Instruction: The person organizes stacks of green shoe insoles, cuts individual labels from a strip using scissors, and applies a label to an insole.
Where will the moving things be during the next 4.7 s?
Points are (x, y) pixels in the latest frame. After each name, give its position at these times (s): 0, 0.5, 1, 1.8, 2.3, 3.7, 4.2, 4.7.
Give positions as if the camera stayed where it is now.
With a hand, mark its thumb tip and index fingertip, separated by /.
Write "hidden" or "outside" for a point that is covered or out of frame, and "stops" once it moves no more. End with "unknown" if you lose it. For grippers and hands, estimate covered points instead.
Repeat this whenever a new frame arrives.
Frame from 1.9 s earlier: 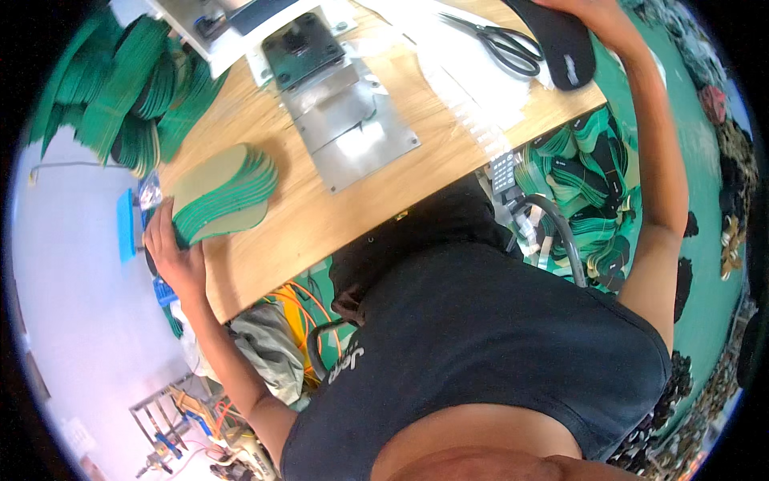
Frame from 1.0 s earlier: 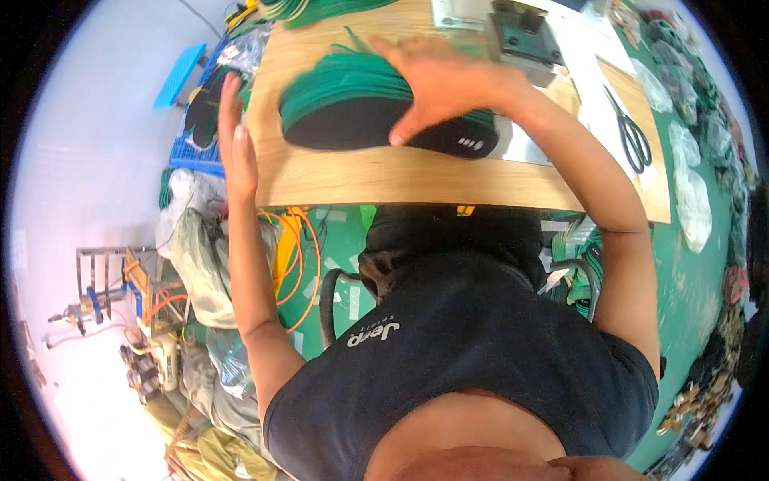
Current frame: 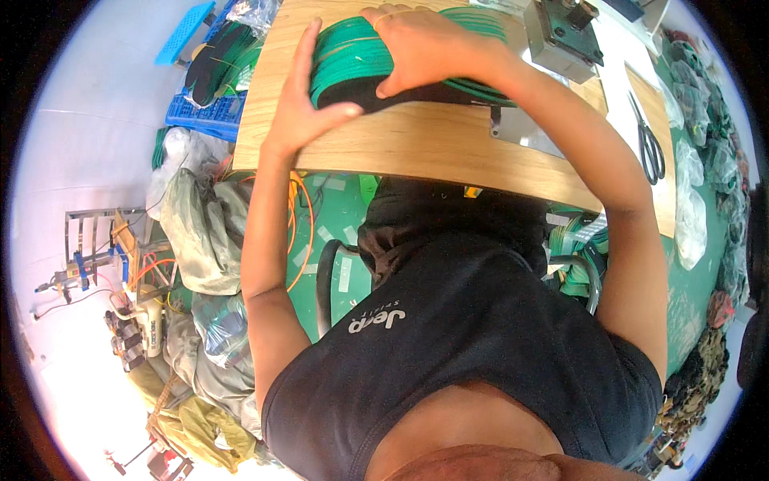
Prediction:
stack of green insoles with printed black top: (390, 60) (383, 306) (621, 204) (713, 213) (697, 165) hidden hidden hidden
stack of green insoles with black top: hidden hidden hidden hidden hidden (238, 91) (261, 74) (208, 111)
left hand: (362, 110)/(319, 25) (396, 170)/(431, 170) (502, 81)/(507, 73) (650, 212)/(675, 70) (668, 215)/(687, 101) (219, 89)/(208, 90) (263, 81)/(235, 64) (198, 67)/(177, 51)
right hand: (384, 82)/(368, 11) (454, 322)/(382, 245) (626, 238)/(702, 135) unknown

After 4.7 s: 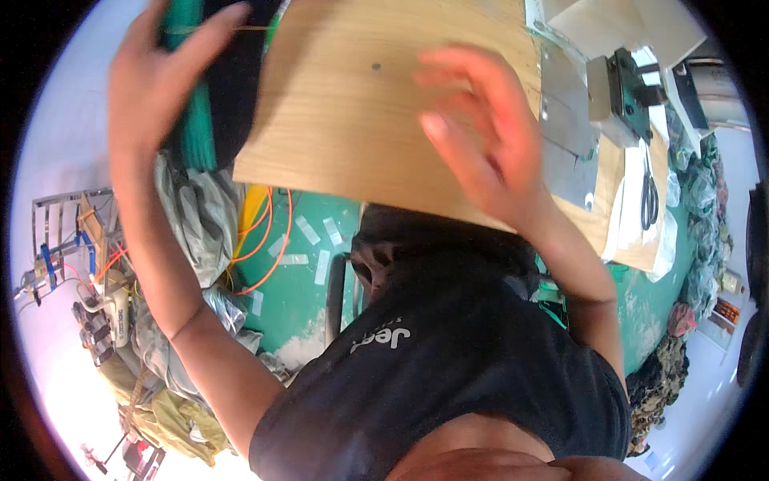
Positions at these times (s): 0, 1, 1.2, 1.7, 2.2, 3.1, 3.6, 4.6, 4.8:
stack of green insoles with black top: (222, 78) (454, 126) (444, 124) (455, 79) (477, 130) (512, 151) (499, 158) (519, 162) (532, 163)
banded green insole bundle with tan top: hidden (341, 105) (339, 100) (352, 80) (330, 30) (333, 12) stops
left hand: (225, 12)/outside (385, 101)/(344, 15) (381, 95)/(349, 23) (375, 65)/(362, 1) (384, 21)/outside (464, 187)/(540, 79) (445, 161)/(465, 107) (454, 169)/(471, 101) (454, 155)/(476, 104)
right hand: (430, 121)/(434, 58) (434, 123)/(457, 49) (426, 121)/(450, 51) (451, 101)/(474, 69) (528, 186)/(550, 149) (524, 172)/(529, 119) (540, 179)/(562, 123) (552, 187)/(581, 150) (558, 203)/(584, 151)

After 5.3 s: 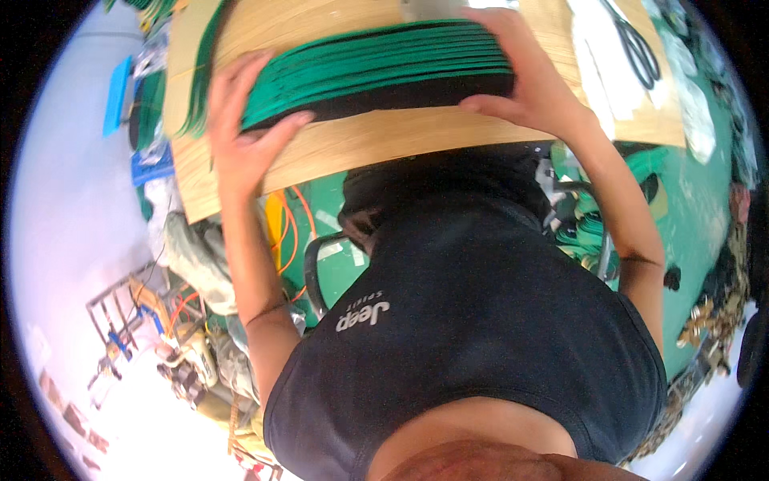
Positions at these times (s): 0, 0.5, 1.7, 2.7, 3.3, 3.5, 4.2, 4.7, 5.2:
stack of green insoles with black top: (382, 70) (367, 69) (428, 98) (427, 96) (419, 93) (406, 100) (398, 42) (359, 7) (377, 9)
left hand: (306, 110)/(271, 55) (297, 102)/(266, 53) (329, 169)/(290, 64) (326, 162)/(286, 66) (322, 154)/(274, 57) (318, 150)/(269, 55) (313, 97)/(264, 20) (299, 52)/outside (283, 57)/outside
right hand: (457, 76)/(469, 11) (481, 74)/(471, 16) (508, 128)/(508, 44) (517, 135)/(525, 47) (529, 78)/(520, 27) (544, 131)/(546, 47) (502, 62)/(507, 4) (479, 14)/outside (495, 18)/outside

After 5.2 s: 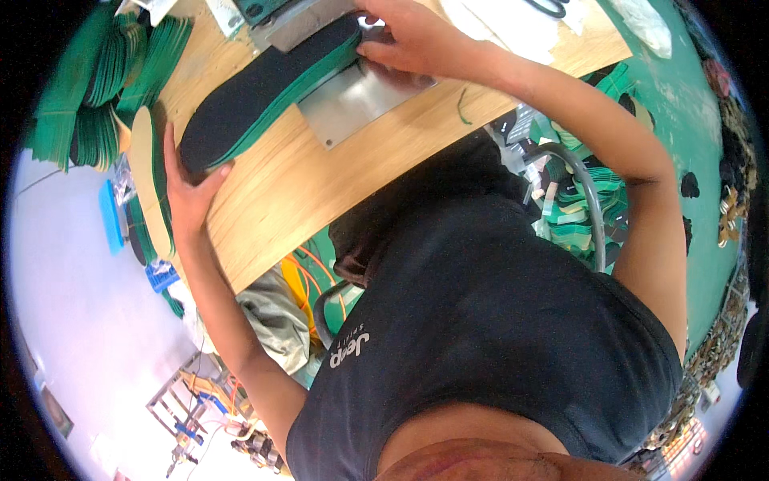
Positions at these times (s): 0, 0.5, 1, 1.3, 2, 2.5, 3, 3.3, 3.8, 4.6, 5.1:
black scissors: (547, 5) (547, 5) outside (628, 51) (498, 180) (484, 179) (477, 178) (471, 178) (463, 172) (570, 27) outside
translucent printed label strip: (511, 108) (511, 108) (503, 62) (482, 91) (419, 180) (416, 159) (411, 168) (411, 169) (410, 174) (465, 156) (421, 116)
left hand: (223, 162)/(173, 124) (409, 54)/(388, 29) outside (408, 32)/(420, 39) (380, 138)/(389, 128) (390, 127)/(400, 130) (396, 133)/(401, 134) (398, 137)/(399, 130) (401, 142)/(402, 141) (474, 140)/(461, 130) (374, 105)/(401, 80)
right hand: (373, 39)/(358, 3) outside outside (584, 54)/(568, 34) (547, 215)/(494, 202) (530, 227)/(474, 192) (524, 229)/(466, 187) (522, 227)/(459, 191) (494, 217)/(469, 199) outside (453, 62)/(439, 45)

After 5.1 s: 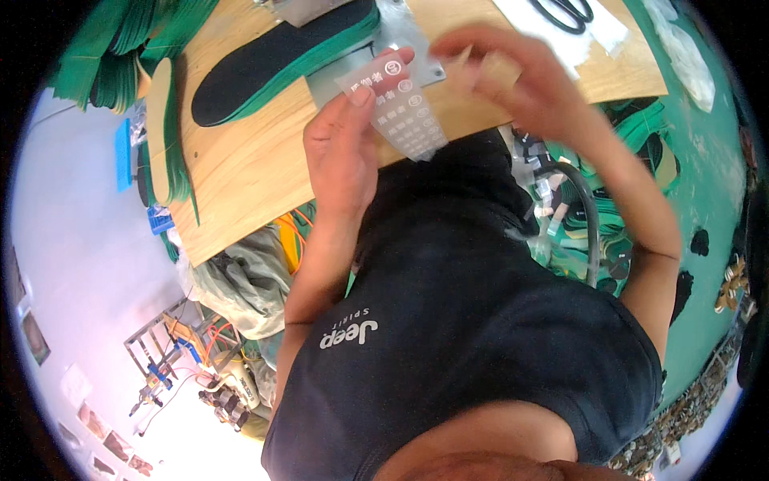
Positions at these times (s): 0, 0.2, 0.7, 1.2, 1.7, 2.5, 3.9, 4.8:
translucent printed label strip: (400, 108) (377, 122) (378, 93) (382, 82) (377, 79) (408, 79) (385, 92) (394, 87)
left hand: (363, 90)/(398, 69) (340, 108)/(374, 85) (253, 61)/(240, 24) (306, 73)/(280, 23) (304, 75)/(278, 27) (270, 62)/(269, 41) (302, 64)/(279, 17) (240, 56)/(241, 48)
right hand: (457, 57)/(448, 38) (385, 133)/(387, 131) (364, 71)/(362, 91) (361, 26)/(357, 47) (361, 27)/(354, 45) (414, 36)/(403, 52) (372, 27)/(370, 48) (372, 29)/(371, 49)

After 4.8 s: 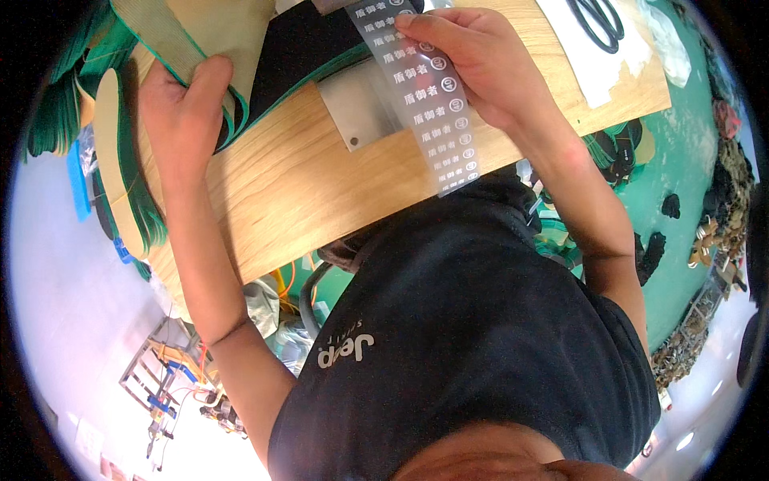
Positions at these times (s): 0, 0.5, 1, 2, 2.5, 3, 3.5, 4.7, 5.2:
translucent printed label strip: (427, 96) (426, 93) (416, 105) (418, 100) (418, 106) (435, 93) (416, 101) (457, 97) (413, 103)
left hand: (214, 55)/(213, 43) (228, 56)/(222, 53) (309, 67)/(270, 41) (209, 60)/(200, 52) (307, 71)/(264, 13) (225, 56)/(220, 47) (202, 56)/(205, 45) (271, 64)/(249, 45) (195, 64)/(189, 52)
right hand: (402, 21)/(397, 46) (407, 23)/(402, 45) (412, 33)/(403, 50) (408, 17)/(410, 51) (413, 35)/(412, 58) (433, 19)/(425, 40) (406, 28)/(409, 58) (469, 22)/(453, 35) (407, 33)/(418, 64)

